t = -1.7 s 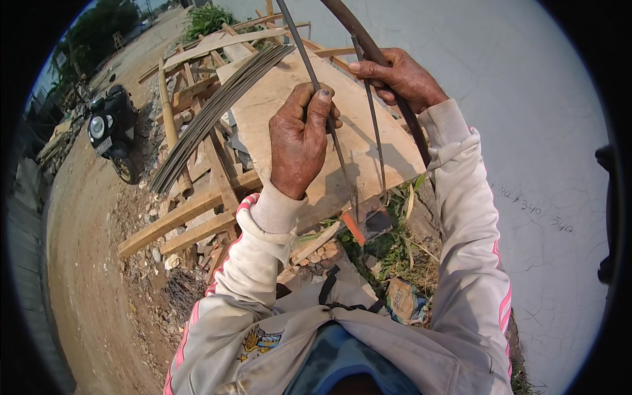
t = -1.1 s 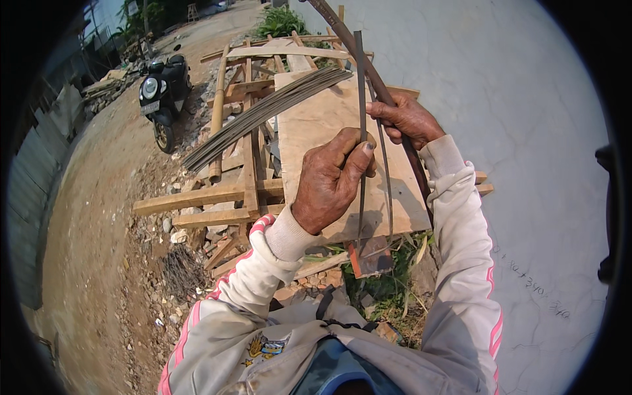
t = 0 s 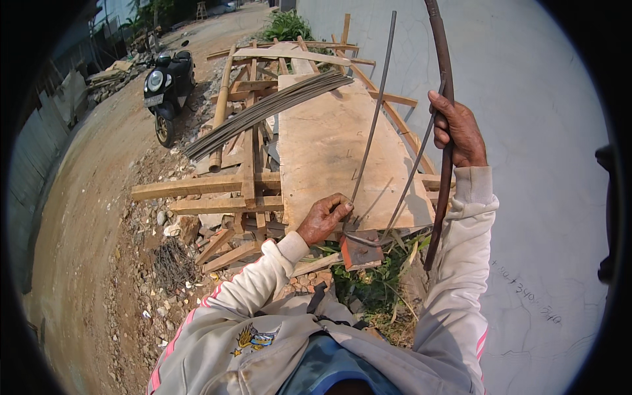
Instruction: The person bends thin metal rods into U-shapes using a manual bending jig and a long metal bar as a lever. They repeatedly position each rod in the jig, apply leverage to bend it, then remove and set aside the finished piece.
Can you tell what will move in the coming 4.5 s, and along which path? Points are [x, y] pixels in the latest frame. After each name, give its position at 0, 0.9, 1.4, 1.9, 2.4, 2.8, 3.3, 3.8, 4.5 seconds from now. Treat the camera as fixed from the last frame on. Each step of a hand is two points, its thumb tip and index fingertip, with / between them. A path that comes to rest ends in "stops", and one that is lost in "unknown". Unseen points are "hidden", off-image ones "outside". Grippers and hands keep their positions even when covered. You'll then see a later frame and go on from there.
thin bent metal rod: [392, 168] [374, 214] [352, 218] [350, 220] [356, 222] [355, 223] [343, 223] [343, 218] [345, 226]
long rusty bending bar with hooked head: [448, 114] [449, 295] [389, 289] [372, 283] [372, 343] [389, 336] [403, 299] [395, 305] [401, 319]
left hand: [350, 206]/[349, 212] [351, 161]/[352, 155] [349, 163]/[349, 156] [341, 161]/[341, 159] [347, 162]/[346, 158] [340, 164]/[337, 155] [335, 163]/[331, 158] [337, 158]/[336, 155] [344, 155]/[343, 152]
right hand: [430, 95]/[435, 112] [418, 278]/[417, 282] [350, 275]/[349, 278] [342, 287]/[348, 289] [332, 351]/[330, 358] [353, 359]/[349, 367] [389, 334]/[386, 337] [396, 335]/[394, 337] [413, 340]/[414, 349]

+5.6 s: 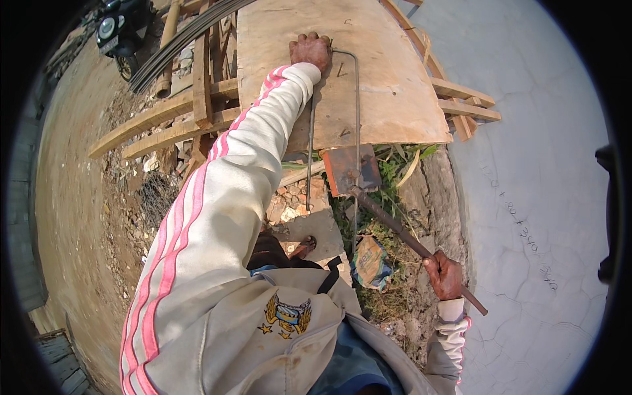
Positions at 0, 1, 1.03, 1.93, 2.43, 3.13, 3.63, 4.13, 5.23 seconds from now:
thin bent metal rod: [335, 130] [339, 133] [339, 134] [359, 143] [360, 143] [357, 139] [360, 138] stops
long rusty bending bar with hooked head: [417, 247] [415, 255] [416, 256] [363, 278] [367, 278] [326, 298] [333, 303] [339, 305] [277, 298]
left hand: [329, 49]/[327, 45] [352, 61]/[360, 46] [353, 62]/[360, 48] [367, 70]/[366, 61] stops
right hand: [424, 259]/[434, 266] [421, 265]/[429, 275] [420, 266]/[429, 276] [352, 309]/[347, 325] [354, 308]/[344, 325] [314, 304]/[311, 326] [320, 311]/[326, 327] [286, 387]/outside [210, 349]/[207, 360]

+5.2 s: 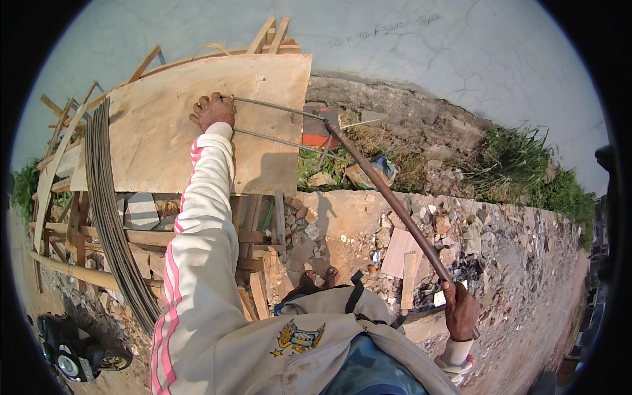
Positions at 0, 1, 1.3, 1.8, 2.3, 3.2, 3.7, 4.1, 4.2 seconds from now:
thin bent metal rod: [281, 125] [276, 130] [274, 131] [264, 119] [266, 103] [269, 126] [271, 136] [264, 143] [264, 143]
long rusty bending bar with hooked head: [405, 217] [388, 171] [361, 150] [362, 150] [378, 118] [371, 121] [346, 117] [347, 117] [350, 111]
left hand: [229, 98]/[217, 96] [223, 105]/[218, 99] [217, 103]/[218, 100] [212, 91]/[212, 86] [190, 97]/[191, 88] [205, 129]/[199, 123] [192, 135]/[190, 131] stops
right hand: [445, 282]/[452, 296] [368, 176]/[368, 188] [346, 156]/[348, 168] [345, 156]/[351, 165] [357, 121]/[359, 126] [355, 128]/[357, 131] [340, 131]/[344, 133] [343, 127]/[347, 133] [351, 123]/[355, 130]

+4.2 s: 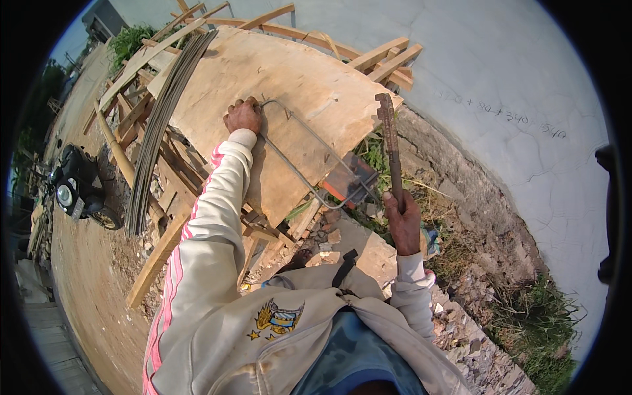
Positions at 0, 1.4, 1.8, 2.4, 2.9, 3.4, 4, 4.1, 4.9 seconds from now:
thin bent metal rod: [314, 156] [313, 152] [311, 153] [313, 153] [316, 154] [330, 149] stops
long rusty bending bar with hooked head: [397, 183] [438, 195] [438, 195] [438, 203] [424, 240] [396, 271] [381, 270] [383, 277] [380, 293]
left hand: [258, 109]/[257, 104] [262, 104]/[260, 100] [261, 103]/[259, 101] [267, 99]/[257, 87] [285, 99]/[275, 90] [297, 98]/[286, 88] [308, 103]/[301, 94] stops
right hand: [388, 196]/[390, 204] [438, 199]/[454, 201] [436, 198]/[451, 200] [432, 207]/[448, 210] [419, 242]/[430, 253] [392, 268]/[396, 287] [371, 290]/[380, 295] [370, 305]/[379, 311] [357, 380]/[358, 382]

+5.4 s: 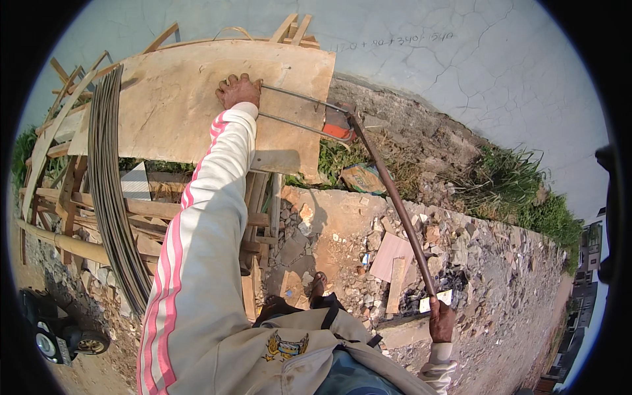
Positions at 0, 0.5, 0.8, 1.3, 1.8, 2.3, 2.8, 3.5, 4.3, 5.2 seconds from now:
thin bent metal rod: [298, 111] [302, 107] [305, 109] [303, 107] [306, 107] [290, 104] [289, 105] [281, 116] [377, 46] [321, 162]
long rusty bending bar with hooked head: [401, 210] [401, 222] [383, 230] [393, 234] [365, 239] [334, 242] [415, 192] [377, 159] [421, 133] [384, 113]
left hand: [259, 82]/[244, 80] [265, 80]/[249, 78] [265, 80]/[250, 78] [264, 81]/[249, 77] [265, 81]/[252, 78] [253, 84]/[245, 74] [236, 98]/[222, 88] [212, 95]/[211, 96] outside [244, 226]/[252, 202]
right hand: [433, 297]/[433, 309] [427, 316]/[426, 334] [396, 336]/[391, 354] [410, 328]/[407, 342] [365, 341]/[359, 354] [315, 329]/[307, 339] [391, 316]/[383, 319] [371, 181]/[380, 189] [408, 132]/[404, 137] [376, 114]/[371, 121]

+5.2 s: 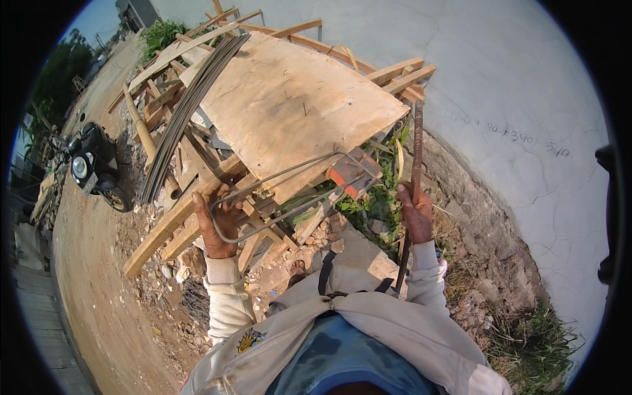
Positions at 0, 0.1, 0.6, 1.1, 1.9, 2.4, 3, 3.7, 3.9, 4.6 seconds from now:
thin bent metal rod: [294, 195] [298, 198] [294, 198] [299, 201] [300, 200] [303, 202] [305, 202] [302, 197] stops
long rusty bending bar with hooked head: [415, 193] [405, 186] [387, 174] [389, 177] [393, 182] [401, 176] [419, 209] [443, 194] stops
left hand: [193, 194]/[218, 187] [204, 205]/[226, 206] [236, 204]/[236, 204] [239, 210]/[239, 211] stops
right hand: [401, 187]/[399, 194] [392, 177]/[389, 187] [373, 180]/[378, 191] [374, 180]/[379, 189] [377, 183]/[381, 190] [393, 189]/[396, 194] [433, 222]/[441, 237] [438, 194]/[454, 200] [437, 193]/[455, 199] [433, 194]/[449, 202]

